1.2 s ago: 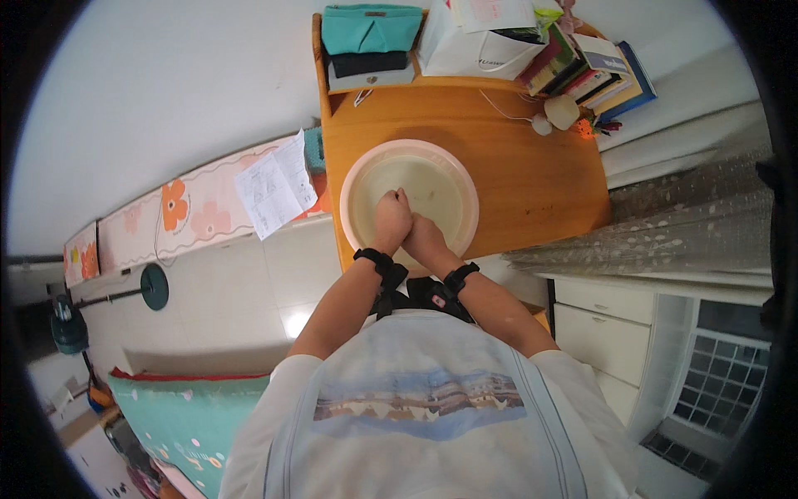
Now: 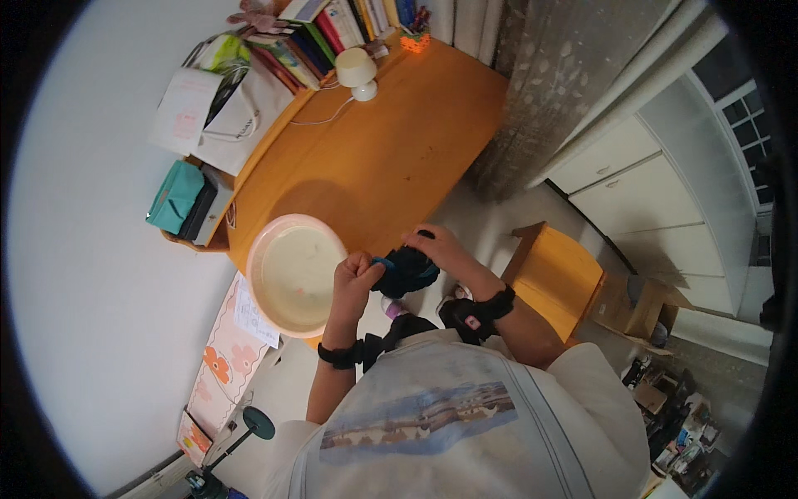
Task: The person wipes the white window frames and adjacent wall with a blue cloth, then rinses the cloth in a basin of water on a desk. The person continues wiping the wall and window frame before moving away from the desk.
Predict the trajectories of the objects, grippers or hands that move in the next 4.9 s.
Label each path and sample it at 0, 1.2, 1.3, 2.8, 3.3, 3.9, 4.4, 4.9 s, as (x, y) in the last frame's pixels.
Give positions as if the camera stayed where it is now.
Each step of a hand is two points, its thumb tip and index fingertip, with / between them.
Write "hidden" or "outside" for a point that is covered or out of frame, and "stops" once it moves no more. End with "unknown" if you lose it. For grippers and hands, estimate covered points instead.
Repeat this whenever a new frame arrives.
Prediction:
dark blue cloth: (405, 269) (386, 179) (381, 173) hidden hidden hidden hidden hidden
left hand: (380, 273)/(362, 276) (356, 248)/(345, 238) (352, 259)/(341, 251) (338, 497)/(339, 494) outside outside outside outside
right hand: (405, 242)/(407, 243) (379, 151)/(371, 165) (377, 145)/(367, 160) (245, 407)/(245, 403) (244, 478)/(245, 475) outside outside outside

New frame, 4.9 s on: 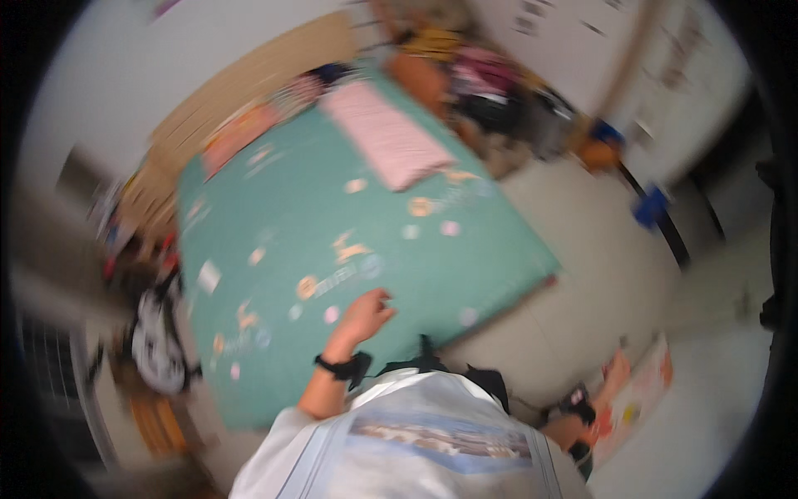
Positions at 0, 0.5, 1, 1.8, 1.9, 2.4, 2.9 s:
left hand: (393, 312)/(387, 299) (508, 265)/(503, 253) (610, 225)/(604, 218) (692, 185)/(690, 181) (698, 183)/(697, 180) (706, 164)/(705, 161) (716, 163)/(714, 161)
right hand: (620, 351)/(615, 364) (631, 350)/(628, 358) (674, 302)/(672, 306) (706, 288)/(703, 292) (715, 269)/(714, 273) (727, 216)/(725, 219) (736, 208)/(735, 211)

